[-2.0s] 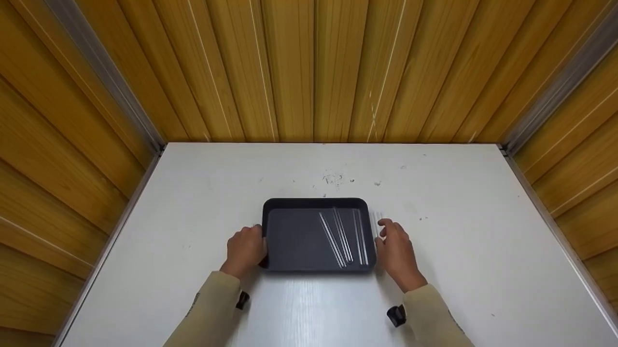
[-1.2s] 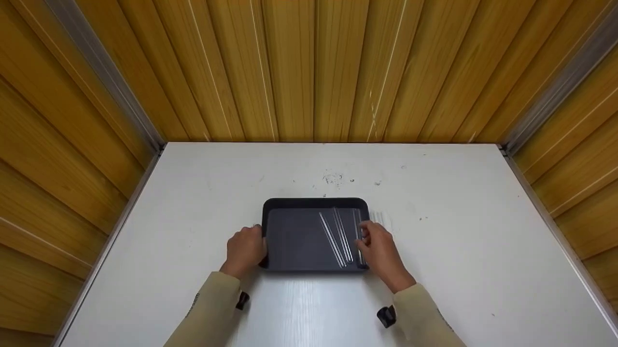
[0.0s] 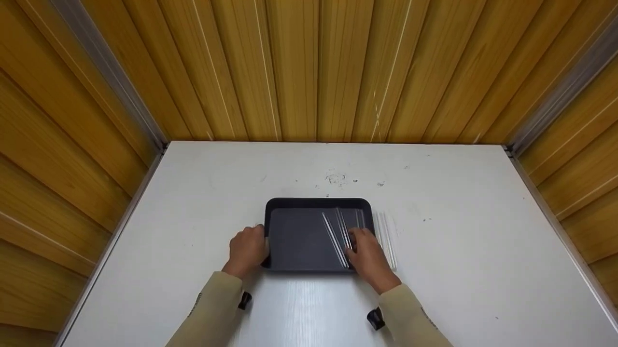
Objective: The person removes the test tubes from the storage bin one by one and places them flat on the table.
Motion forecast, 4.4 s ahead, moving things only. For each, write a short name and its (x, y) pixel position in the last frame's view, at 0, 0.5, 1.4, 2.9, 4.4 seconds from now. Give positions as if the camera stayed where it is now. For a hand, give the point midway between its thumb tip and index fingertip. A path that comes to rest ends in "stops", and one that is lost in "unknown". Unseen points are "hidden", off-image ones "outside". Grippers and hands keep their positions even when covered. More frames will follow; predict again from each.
clear glass test tube: (345, 234) (344, 234) (342, 228) (360, 221) (376, 221)
right hand: (351, 243) (350, 245) (351, 239) (369, 233) (385, 235)

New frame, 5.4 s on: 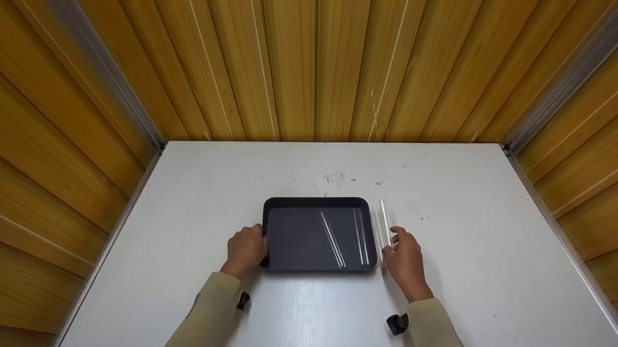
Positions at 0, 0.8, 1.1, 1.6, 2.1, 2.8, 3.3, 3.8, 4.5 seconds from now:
right hand: (395, 241) (401, 247) (401, 248) (401, 246) (397, 243) (383, 241) (371, 240) (357, 240) (343, 245)

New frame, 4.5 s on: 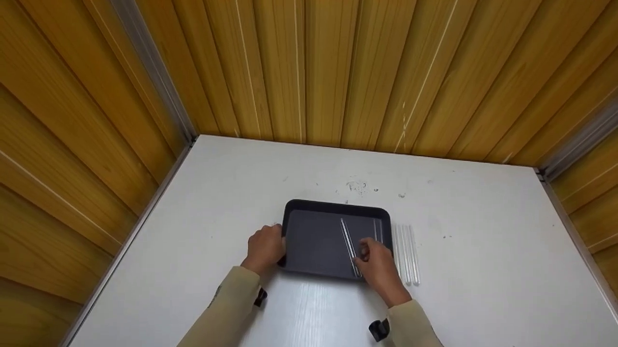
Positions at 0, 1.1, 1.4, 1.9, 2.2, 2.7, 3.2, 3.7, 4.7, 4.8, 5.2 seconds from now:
clear glass test tube: (351, 248) (355, 245) (356, 241) (362, 239) (366, 238) (380, 241) (389, 243) (397, 242) (410, 247) (412, 247) (418, 250)
right hand: (360, 254) (361, 254) (362, 251) (370, 250) (374, 250) (386, 253) (394, 255) (404, 255) (416, 260) (417, 261) (424, 263)

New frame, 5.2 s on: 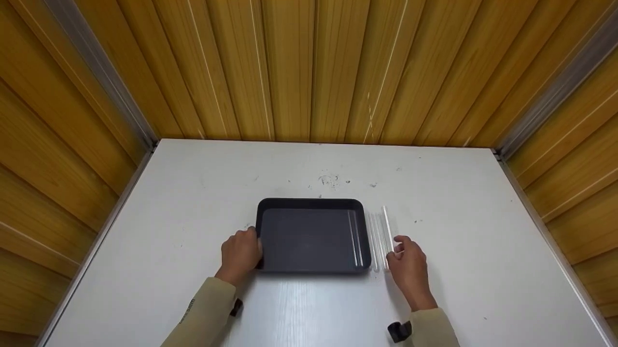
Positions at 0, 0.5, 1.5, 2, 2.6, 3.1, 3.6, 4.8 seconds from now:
clear glass test tube: (352, 237) (352, 237) (352, 237) (352, 237) (352, 237) (352, 237) (352, 237) (342, 230)
right hand: (398, 249) (402, 252) (405, 250) (404, 245) (388, 243) (374, 239) (357, 238) (346, 244)

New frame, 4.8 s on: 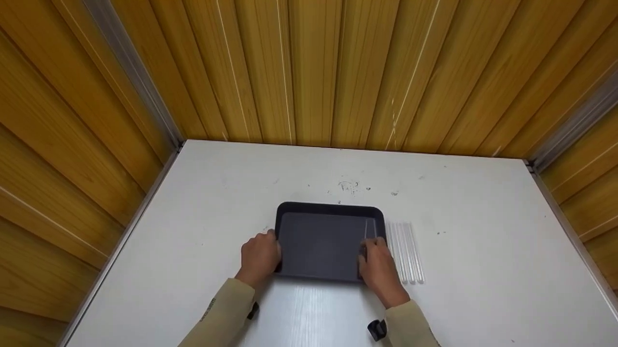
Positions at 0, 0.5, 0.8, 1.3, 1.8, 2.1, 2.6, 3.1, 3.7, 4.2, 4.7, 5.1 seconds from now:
clear glass test tube: (366, 242) (362, 244) (359, 244) (361, 244) (371, 235) (383, 234) (399, 236) (414, 240) (425, 248) (428, 253) stops
right hand: (364, 253) (363, 255) (363, 254) (369, 249) (376, 249) (387, 249) (401, 250) (416, 254) (427, 259) stops

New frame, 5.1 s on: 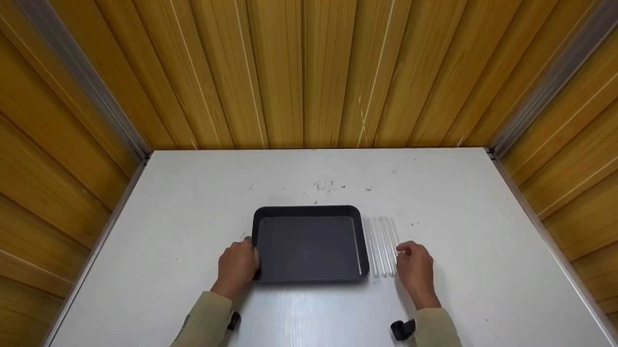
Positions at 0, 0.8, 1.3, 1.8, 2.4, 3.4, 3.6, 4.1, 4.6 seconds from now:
clear glass test tube: (358, 246) (358, 246) (358, 246) (358, 246) (358, 246) (342, 250) (338, 251) (330, 250) (331, 247)
right hand: (404, 255) (405, 248) (397, 245) (385, 243) (367, 240) (349, 246) (344, 250) (343, 259) (345, 253)

